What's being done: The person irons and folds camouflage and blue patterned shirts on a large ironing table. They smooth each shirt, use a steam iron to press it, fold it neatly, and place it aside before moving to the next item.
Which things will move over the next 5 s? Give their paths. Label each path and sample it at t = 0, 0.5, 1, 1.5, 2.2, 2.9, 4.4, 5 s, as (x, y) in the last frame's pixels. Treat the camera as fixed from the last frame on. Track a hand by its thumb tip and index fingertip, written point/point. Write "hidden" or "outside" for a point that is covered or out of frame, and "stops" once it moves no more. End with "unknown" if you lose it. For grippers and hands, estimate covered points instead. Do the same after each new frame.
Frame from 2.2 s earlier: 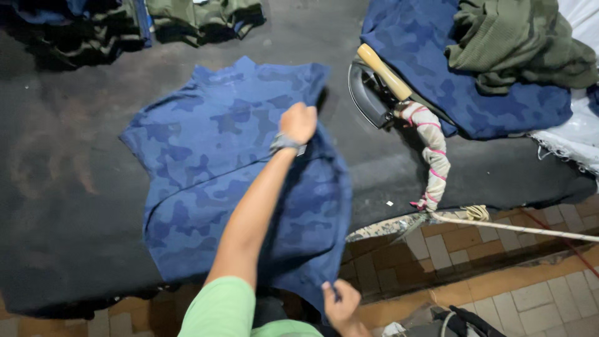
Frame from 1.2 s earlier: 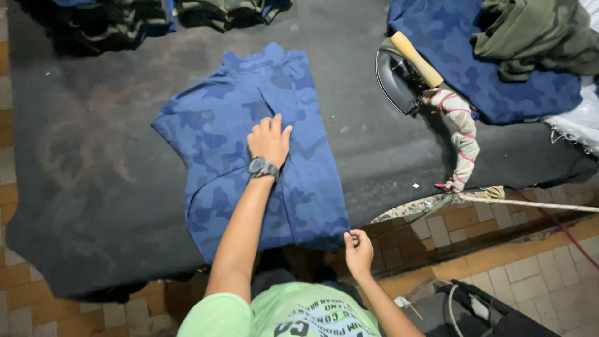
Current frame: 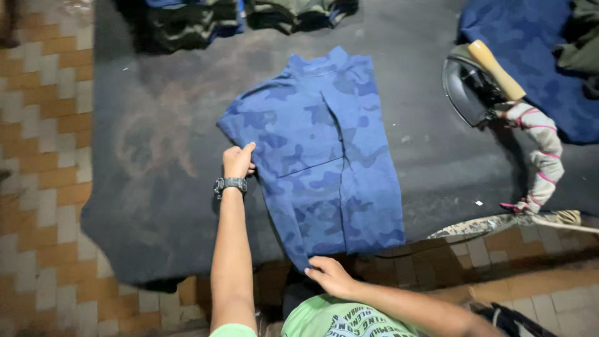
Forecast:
blue camouflage zip shirt: (318, 157) (327, 170) (311, 160) (303, 147) (299, 159) (298, 168) (326, 150) (324, 139)
left hand: (252, 143)/(248, 155) (316, 129)/(300, 123) (298, 115)/(296, 100) (271, 207)/(269, 207) (289, 254)/(281, 247) (291, 277)/(277, 262) (269, 144)/(271, 146) (270, 100)/(266, 99)
right hand: (309, 272)/(309, 268) (341, 272)/(342, 270) (338, 255)/(343, 252) (353, 236)/(361, 234) (353, 236)/(355, 234) (349, 268)/(352, 253) (408, 127)/(408, 124) (373, 87)/(379, 83)

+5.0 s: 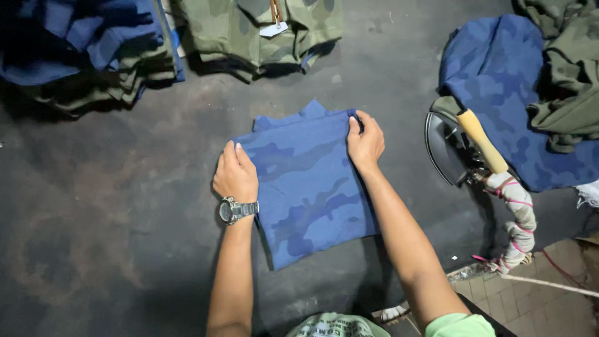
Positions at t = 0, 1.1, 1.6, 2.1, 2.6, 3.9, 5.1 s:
blue camouflage zip shirt: (304, 185) (292, 189) (296, 194) (301, 203) (308, 194) (319, 201) (306, 207)
steam iron with wooden handle: (459, 148) (459, 148) (459, 148) (459, 148) (447, 146) (271, 185) (425, 212)
left hand: (238, 147)/(232, 143) (262, 261)/(261, 267) (240, 187)/(234, 191) (235, 182)/(227, 186) (239, 172)/(217, 174) (233, 170)/(233, 173) (245, 241)/(236, 237)
right hand: (353, 121)/(357, 115) (370, 205)/(372, 206) (338, 151)/(337, 153) (341, 139)/(348, 139) (455, 141)/(480, 135) (299, 176)/(297, 157) (425, 204)/(440, 190)

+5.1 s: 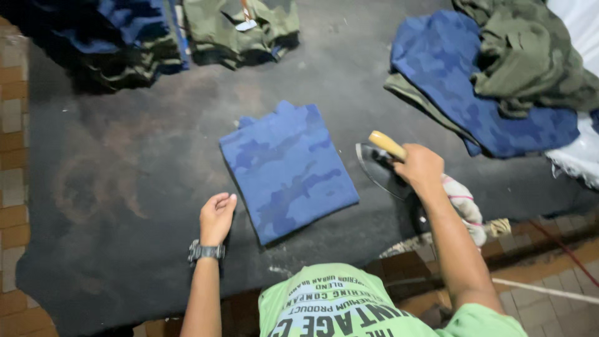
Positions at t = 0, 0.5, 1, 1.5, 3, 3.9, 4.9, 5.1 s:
blue camouflage zip shirt: (288, 173) (285, 177) (264, 142) (270, 158) (267, 144) (253, 164) (274, 169) (274, 169)
steam iron with wooden handle: (386, 167) (404, 138) (404, 138) (404, 138) (404, 138) (224, 127) (293, 152) (320, 209)
left hand: (233, 198)/(227, 196) (229, 142)/(227, 151) (223, 211)/(216, 199) (246, 200)/(238, 201) (222, 135)/(216, 139) (239, 202)/(235, 207) (227, 245)/(219, 243) (237, 237)/(227, 235)
right hand: (389, 162)/(401, 149) (299, 118)/(304, 127) (342, 160)/(338, 146) (324, 164)/(332, 156) (352, 88)/(363, 81) (234, 125)/(233, 104) (302, 156)/(301, 130) (332, 210)/(331, 187)

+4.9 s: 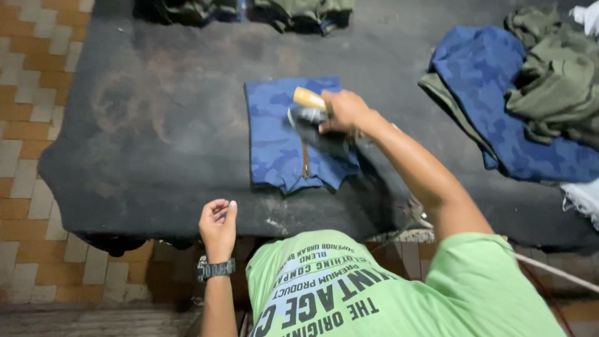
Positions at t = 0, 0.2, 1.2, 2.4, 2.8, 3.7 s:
blue camouflage zip shirt: (295, 139) (295, 139) (295, 155) outside stops
steam iron with wooden handle: (318, 122) (336, 181) (429, 136) stops
left hand: (235, 203)/(226, 201) (244, 198)/(234, 195) (256, 197)/(249, 189) (273, 86)/(269, 83) (291, 203)/(289, 184) (270, 171)/(261, 164)
right hand: (323, 131)/(327, 106) (344, 188)/(348, 165) (343, 170)/(350, 164) (352, 53)/(357, 53) (348, 79)/(359, 81) (524, 69)/(541, 61)

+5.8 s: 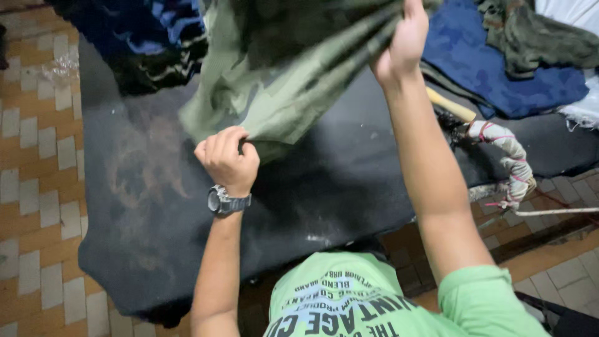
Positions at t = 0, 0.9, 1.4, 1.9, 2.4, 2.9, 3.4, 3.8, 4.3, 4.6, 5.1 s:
green camouflage shirt: (285, 70) (309, 116) (346, 180) (350, 184) (355, 170) (336, 137) (350, 80) (362, 94) (342, 88) (347, 66) (346, 94)
left hand: (241, 141)/(244, 134) (259, 134)/(257, 129) (254, 221)/(230, 213) (231, 252)/(225, 258) (291, 189)/(283, 184) (291, 166)/(292, 168) (263, 128)/(248, 123) (252, 119)/(246, 123) (255, 128)/(246, 125) (274, 120)/(268, 120) (303, 162)/(299, 160)
right hand: outside (393, 166)/(392, 166) (409, 170)/(387, 176) (429, 177)/(429, 179) (368, 171)/(373, 163) (356, 105)/(357, 104) (372, 88)/(373, 77) (384, 65)/(393, 67) (465, 57)/(481, 49) outside/(477, 10) (386, 85)/(375, 76)

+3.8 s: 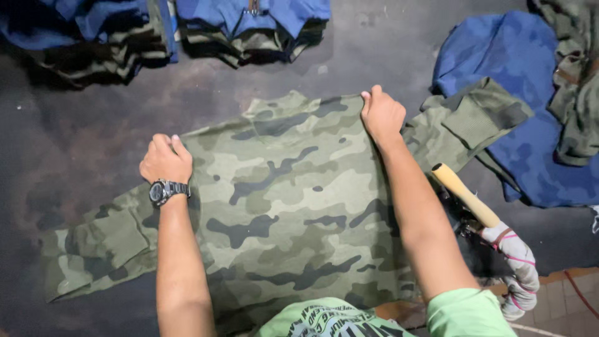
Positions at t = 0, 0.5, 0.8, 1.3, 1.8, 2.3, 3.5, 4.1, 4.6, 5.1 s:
green camouflage shirt: (290, 206) (279, 194) (280, 199) (281, 207) (283, 212) (282, 215) (276, 212) (278, 208) (270, 206) (270, 214)
left hand: (176, 136)/(168, 140) (174, 156)/(162, 151) (197, 157)/(190, 152) (237, 204)/(236, 195) (181, 219)/(179, 202) (174, 206)/(172, 209) (173, 198)/(161, 197) (168, 202)/(162, 202) (173, 204)/(162, 198) (195, 192)/(190, 185)
right hand: (365, 91)/(375, 95) (468, 98)/(489, 92) (514, 35)/(500, 50) (355, 135)/(343, 120) (366, 138)/(371, 122) (379, 134)/(381, 127) (351, 141)/(350, 128) (358, 125)/(357, 119) (316, 159)/(326, 130) (265, 199)/(267, 179)

